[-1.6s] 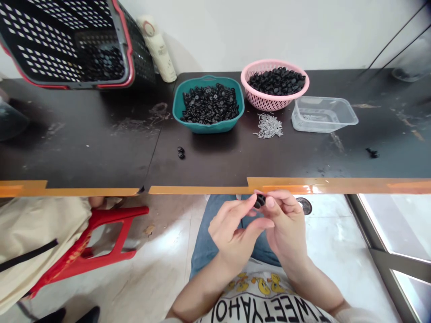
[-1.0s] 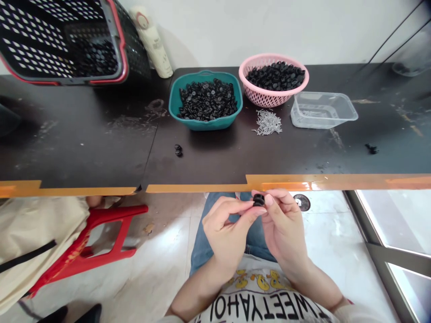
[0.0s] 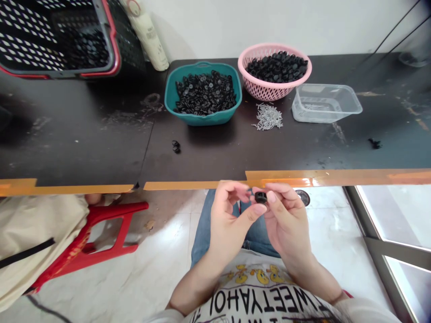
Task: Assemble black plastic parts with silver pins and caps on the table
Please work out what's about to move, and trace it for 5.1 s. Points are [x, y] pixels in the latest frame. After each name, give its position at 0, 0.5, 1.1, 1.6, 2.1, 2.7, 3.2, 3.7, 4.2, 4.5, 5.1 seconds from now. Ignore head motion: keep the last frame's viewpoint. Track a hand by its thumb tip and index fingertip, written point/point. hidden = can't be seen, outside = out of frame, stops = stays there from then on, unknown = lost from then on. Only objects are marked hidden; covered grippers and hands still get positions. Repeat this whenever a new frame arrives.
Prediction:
black plastic caster assembly: [261, 197] [258, 209] [251, 201] [242, 178] [185, 147] stops
left hand: [264, 204]/[250, 190] [265, 222]/[273, 192] [253, 205]/[260, 189] [241, 165]/[233, 181] [206, 156]/[199, 152] [218, 101]/[220, 98] [228, 95]/[227, 92] [246, 150]/[246, 151] [263, 109]/[262, 109] [263, 110]/[262, 110] [263, 116]/[263, 115]
right hand: [267, 194]/[269, 188] [256, 229]/[265, 205] [250, 211]/[256, 196] [240, 170]/[235, 169] [196, 149]/[189, 141] [252, 127]/[252, 128] [257, 123]/[256, 125] [277, 96]/[275, 90] [275, 96]/[275, 93] [267, 105]/[263, 105] [267, 108]/[259, 107]

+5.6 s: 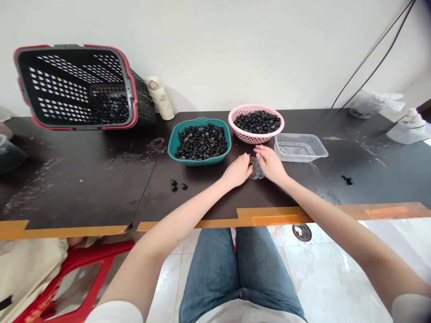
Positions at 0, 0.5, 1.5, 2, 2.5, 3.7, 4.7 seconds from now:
pink basket of black caps: [256, 123] [256, 127] [259, 134] stops
clear plastic container: [300, 147] [300, 147] [309, 154] stops
small black plastic wheel: hidden hidden hidden hidden [228, 202] [227, 216] hidden
left hand: [251, 167]/[252, 164] [262, 163]/[260, 163] [247, 165]/[246, 166] [251, 168]/[250, 168] [225, 195]/[225, 209] [234, 219]/[229, 213] [237, 219]/[238, 229]
right hand: [258, 154]/[251, 150] [257, 141]/[253, 140] [303, 166]/[294, 167] [282, 169]/[276, 167] [245, 160]/[244, 161] [235, 213]/[236, 213] [239, 223]/[244, 222]

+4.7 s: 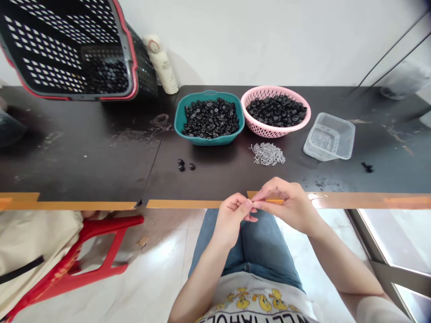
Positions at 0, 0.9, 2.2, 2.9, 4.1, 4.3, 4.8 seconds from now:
small black plastic wheel: hidden [235, 184] [238, 192] [252, 212] [255, 209] [254, 211] [254, 204]
silver pin: hidden hidden [240, 192] [255, 212] hidden hidden hidden
black plastic cap: hidden hidden [263, 165] [266, 208] [262, 207] [259, 209] [256, 201]
left hand: [252, 200]/[249, 210] [233, 180]/[237, 179] [241, 194]/[238, 190] [263, 216]/[253, 209] [268, 216]/[257, 210] [267, 216]/[256, 209] [260, 208]/[255, 201]
right hand: [254, 205]/[259, 203] [274, 119]/[269, 118] [262, 170]/[261, 161] [268, 213]/[267, 202] [265, 211]/[266, 206] [262, 211]/[263, 206] [260, 205]/[260, 199]

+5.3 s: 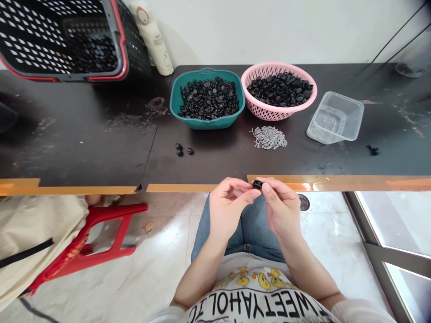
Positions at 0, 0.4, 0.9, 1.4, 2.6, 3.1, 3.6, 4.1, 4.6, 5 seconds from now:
small black plastic wheel: [257, 185] [254, 190] [256, 208] [257, 204] [261, 203] [260, 204] [258, 202] [256, 208] [257, 205] [254, 205]
black plastic cap: [257, 184] [254, 189] [256, 206] [257, 203] [262, 202] [260, 203] [258, 201] [256, 207] [257, 204] [254, 204]
left hand: [261, 191]/[251, 189] [262, 197]/[247, 198] [268, 222]/[275, 190] [266, 215]/[271, 189] [266, 209]/[255, 219] [266, 210]/[252, 209] [263, 209]/[253, 214] [263, 214]/[264, 198] [257, 209]/[266, 200] [255, 207]/[259, 199]
right hand: [261, 186]/[260, 180] [259, 190]/[254, 185] [257, 227]/[260, 200] [258, 220]/[260, 197] [266, 205]/[264, 198] [265, 204]/[262, 198] [264, 201]/[261, 197] [260, 206]/[258, 203] [255, 220]/[261, 199] [252, 216]/[257, 202]

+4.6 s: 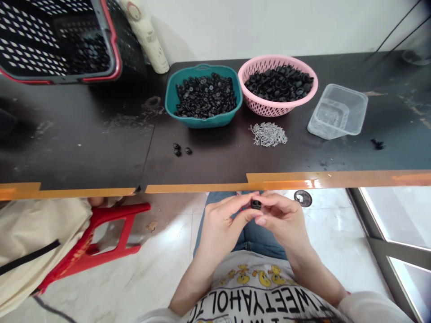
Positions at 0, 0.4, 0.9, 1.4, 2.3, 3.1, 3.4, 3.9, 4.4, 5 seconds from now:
small black plastic wheel: [256, 205] [253, 205] [228, 180] [187, 160] stops
black plastic cap: [256, 205] [253, 204] [228, 179] [187, 160] stops
small black plastic wheel: hidden hidden hidden hidden hidden [247, 209] [249, 217] [245, 206] [249, 193] [236, 187]
silver pin: hidden hidden hidden hidden hidden hidden [254, 219] [248, 206] [244, 197] [240, 187]
left hand: [256, 209]/[265, 200] [254, 207]/[258, 198] [226, 184]/[228, 176] [178, 152]/[177, 152] [199, 100]/[194, 96] [260, 221]/[243, 208] [268, 229]/[248, 218] [253, 213]/[244, 207] [250, 191]/[251, 192] [234, 186]/[237, 184]
right hand: [254, 221]/[259, 199] [251, 216]/[256, 202] [250, 194]/[243, 180] [255, 180]/[248, 177] [253, 127]/[249, 125] [273, 200]/[270, 196] [256, 216]/[255, 219] [252, 209]/[248, 209] [254, 195]/[250, 192] [263, 96]/[255, 98]

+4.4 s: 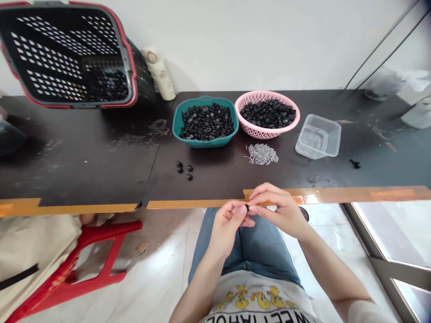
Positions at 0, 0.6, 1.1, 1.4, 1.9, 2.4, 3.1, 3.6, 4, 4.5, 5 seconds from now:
small black plastic wheel: [246, 208] [235, 203] [236, 200] [235, 197] [245, 187] [246, 186] [246, 201] [246, 204] [247, 211] stops
silver pin: [242, 212] [239, 203] [239, 201] [239, 196] hidden hidden hidden hidden hidden hidden hidden
black plastic cap: hidden hidden hidden [265, 121] [254, 179] [249, 183] [247, 197] [246, 202] [247, 208] stops
left hand: [247, 206]/[248, 207] [234, 202]/[235, 200] [234, 200]/[235, 198] [234, 198]/[233, 192] [248, 189]/[246, 181] [247, 192]/[246, 183] [255, 207]/[241, 207] [254, 216]/[238, 192] [259, 220]/[249, 194] [260, 220]/[252, 196] [255, 217]/[250, 195]
right hand: [251, 210]/[247, 207] [257, 123]/[250, 124] [257, 123]/[251, 124] [266, 119]/[257, 119] [257, 177]/[248, 178] [253, 183]/[247, 179] [254, 199]/[249, 189] [253, 206]/[247, 196] [255, 222]/[246, 201] [252, 228]/[248, 204] [248, 224]/[248, 201]

